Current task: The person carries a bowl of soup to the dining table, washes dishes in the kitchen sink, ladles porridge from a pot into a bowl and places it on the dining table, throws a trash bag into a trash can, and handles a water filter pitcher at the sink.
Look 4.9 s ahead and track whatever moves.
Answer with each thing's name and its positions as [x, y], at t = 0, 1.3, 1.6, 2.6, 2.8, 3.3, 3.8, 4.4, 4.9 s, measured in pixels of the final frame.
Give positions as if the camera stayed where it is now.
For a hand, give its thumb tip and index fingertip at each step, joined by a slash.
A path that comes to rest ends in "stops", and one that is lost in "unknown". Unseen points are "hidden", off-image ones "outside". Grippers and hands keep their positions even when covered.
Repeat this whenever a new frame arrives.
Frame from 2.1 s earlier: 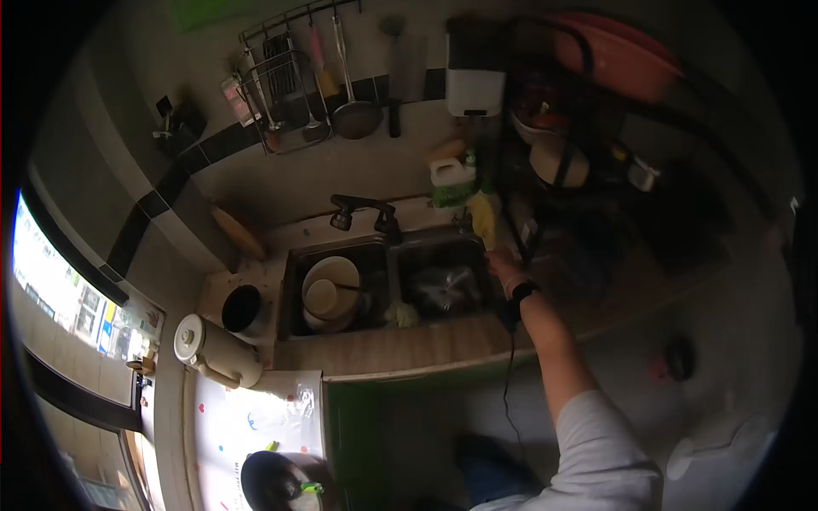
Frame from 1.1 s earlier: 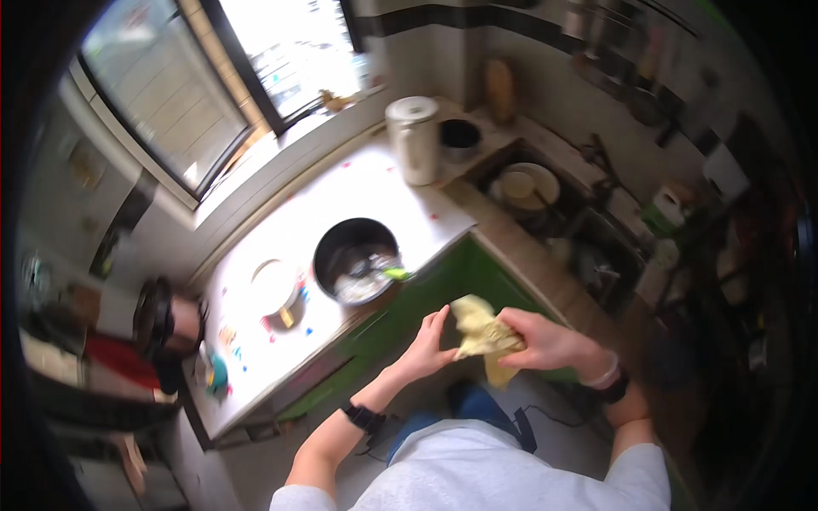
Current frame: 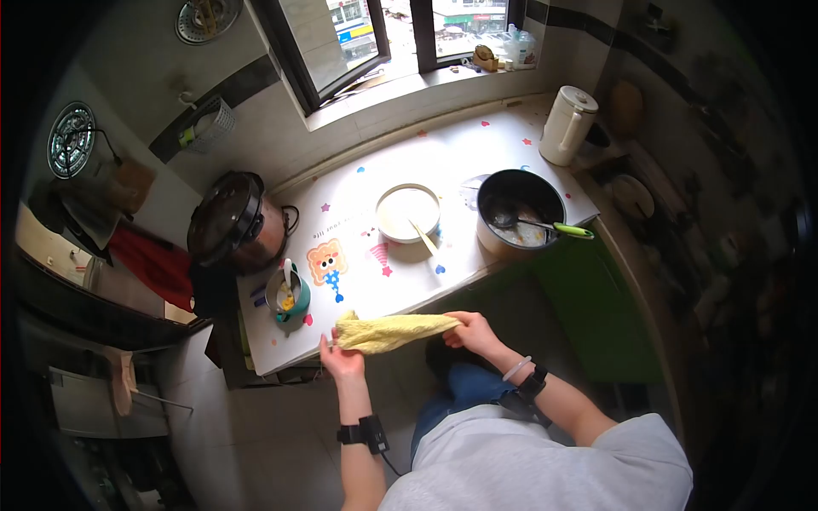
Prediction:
yellow cloth: [390, 332] [406, 237] [406, 236] [369, 274] [356, 303] [330, 413] [325, 506] outside outside
large white soup bowl: [408, 213] [407, 204] [406, 203] [359, 240] [342, 267] [300, 378] [288, 489] outside outside
gold ladle: [424, 238] [419, 222] [419, 221] [387, 251] [372, 275] [331, 388] [313, 490] outside outside
left hand: [327, 334]/[338, 322] [366, 185]/[386, 201] [365, 186]/[389, 199] [309, 249]/[334, 248] [292, 282]/[317, 276] [262, 410]/[285, 389] outside/[292, 501] outside outside
right hand: [455, 325]/[443, 318] [443, 192]/[432, 202] [442, 193]/[432, 201] [391, 214]/[387, 223] [371, 235]/[368, 242] [313, 334]/[315, 338] [271, 455]/[279, 453] outside outside

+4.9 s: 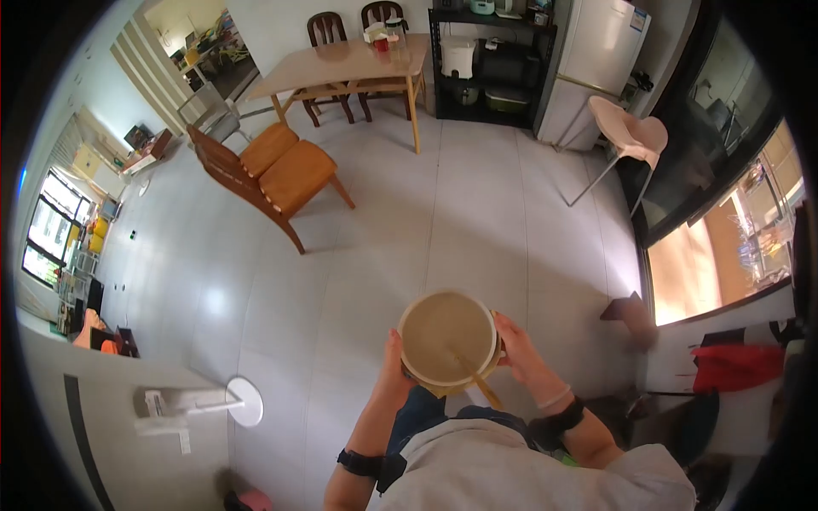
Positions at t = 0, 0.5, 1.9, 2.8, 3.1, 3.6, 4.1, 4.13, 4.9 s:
yellow cloth: [445, 390] [362, 170] [339, 39] [338, 49] [339, 50] [339, 57] [358, 42] stops
large white soup bowl: [447, 339] [363, 134] [343, 29] [344, 41] [345, 42] [347, 49] stops
gold ladle: [477, 378] [370, 124] [344, 19] [344, 34] [344, 34] [346, 42] stops
round wooden trivet: hidden hidden [387, 52] [387, 52] [387, 52] [387, 52] [387, 52] [387, 52] [366, 49]
left hand: [389, 332]/[411, 330] [324, 138]/[344, 149] [325, 32]/[334, 39] [330, 43]/[337, 50] [332, 43]/[338, 50] [333, 51]/[336, 59] [356, 35]/[353, 38] stops
right hand: [497, 319]/[486, 319] [401, 128]/[397, 139] [359, 28]/[357, 34] [359, 39]/[361, 46] [360, 40]/[361, 47] [362, 47]/[365, 53] [359, 40]/[363, 42] [358, 38]/[362, 39] [366, 35]/[368, 33]

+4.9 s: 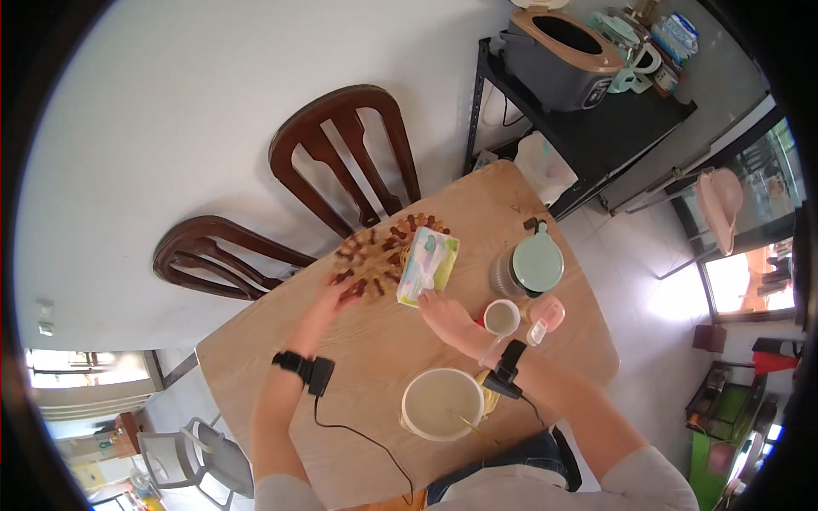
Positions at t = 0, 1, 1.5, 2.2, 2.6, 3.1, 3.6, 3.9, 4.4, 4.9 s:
yellow cloth: [488, 393] [469, 447] [464, 450] [457, 456] [445, 457] [413, 452] [377, 456] [379, 450] [386, 439] [391, 438]
large white soup bowl: [442, 404] [445, 407] [444, 409] [440, 413] [423, 419] [377, 426] [349, 425] [351, 420] stops
gold ladle: [476, 429] [474, 433] [473, 436] [468, 438] [458, 440] [414, 441] [385, 436] [386, 431] [391, 421] [378, 419]
round wooden trivet: [367, 264] [355, 393] [355, 393] [355, 393] [355, 393] [355, 393] hidden hidden hidden hidden
left hand: [351, 280]/[350, 276] [392, 427]/[408, 415] [388, 425]/[410, 410] [384, 430]/[411, 412] [367, 443]/[394, 422] [328, 454]/[356, 433] [305, 452]/[334, 433] [305, 447]/[335, 430] [335, 447]/[367, 437] [379, 441]/[374, 444]
right hand: [432, 313]/[427, 302] [489, 375]/[482, 377] [489, 368]/[471, 374] [482, 373]/[469, 377] [462, 374]/[452, 378] [401, 379]/[399, 384] [363, 379]/[366, 384] [364, 374]/[368, 379] [384, 389]/[391, 378] [406, 440]/[391, 428]

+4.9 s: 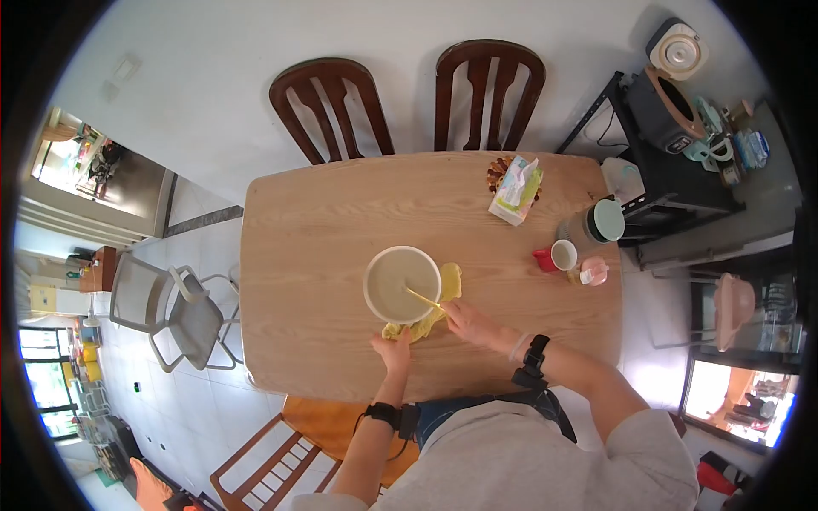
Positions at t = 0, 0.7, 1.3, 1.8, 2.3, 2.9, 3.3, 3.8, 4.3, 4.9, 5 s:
yellow cloth: [428, 322] [433, 320] [435, 319] [436, 317] [442, 330] [436, 334] stops
gold ladle: [424, 299] [411, 273] [435, 289] [417, 301] [414, 273] [442, 283] [426, 293] [412, 273] [434, 269] [413, 289] [410, 280]
left hand: [404, 329]/[394, 332] [427, 338]/[414, 335] [429, 340]/[425, 338] [420, 338]/[415, 333] [437, 351]/[435, 340] [426, 362]/[424, 350] [423, 371]/[419, 361] stops
right hand: [448, 324]/[443, 304] [435, 289]/[432, 280] [452, 287]/[454, 291] [452, 287]/[452, 295] [440, 274]/[437, 271] [461, 277]/[461, 282] [456, 278]/[456, 285] [435, 274]/[432, 267] [456, 264]/[455, 264] [442, 281]/[443, 286] [440, 276]/[442, 280]

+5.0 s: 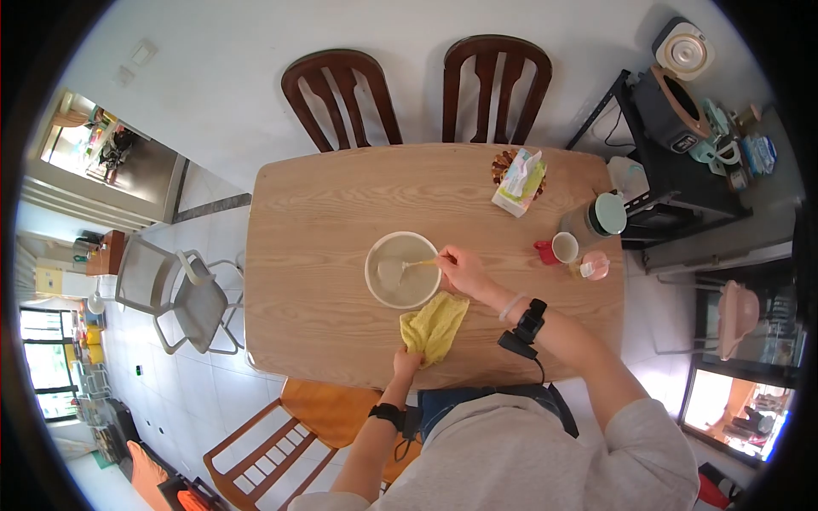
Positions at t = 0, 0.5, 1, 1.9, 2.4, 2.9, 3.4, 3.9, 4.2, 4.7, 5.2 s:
gold ladle: [410, 264] [411, 242] [440, 272] [417, 257] [414, 251] [415, 261] [407, 243] [464, 354] hidden hidden hidden
right hand: [439, 260]/[441, 264] [434, 255]/[432, 249] [456, 264]/[457, 268] [443, 264]/[441, 258] [448, 259]/[444, 254] [451, 256]/[445, 257] [488, 234]/[482, 240] [756, 310]/[690, 292] unknown

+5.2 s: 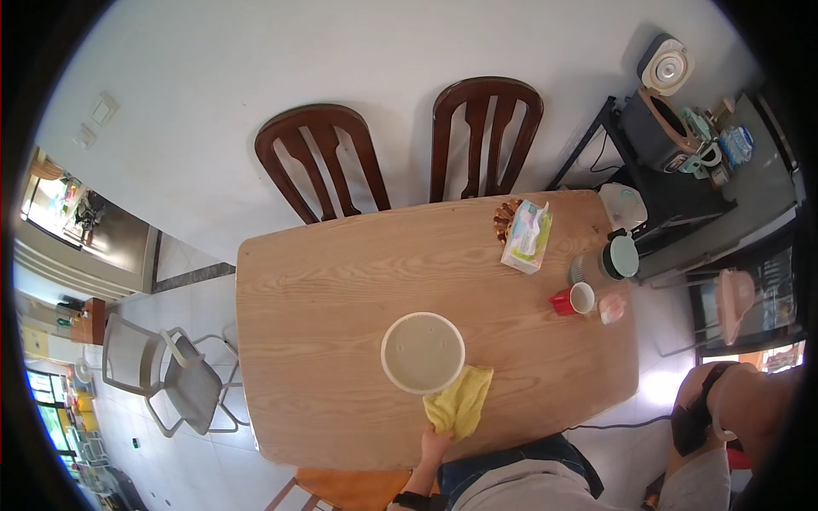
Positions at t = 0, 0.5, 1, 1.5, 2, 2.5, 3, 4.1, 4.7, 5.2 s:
yellow cloth: [458, 402] [458, 402] [458, 401] [464, 407] [509, 431] [643, 480] outside outside hidden outside
gold ladle: hidden [633, 507] [439, 346] [461, 352] [483, 359] hidden hidden hidden hidden hidden
left hand: [451, 432]/[444, 427] [450, 434]/[443, 424] [450, 433]/[442, 425] [464, 439]/[463, 434] [506, 448]/[509, 430] [646, 496]/[655, 480] [662, 510]/[660, 508] unknown

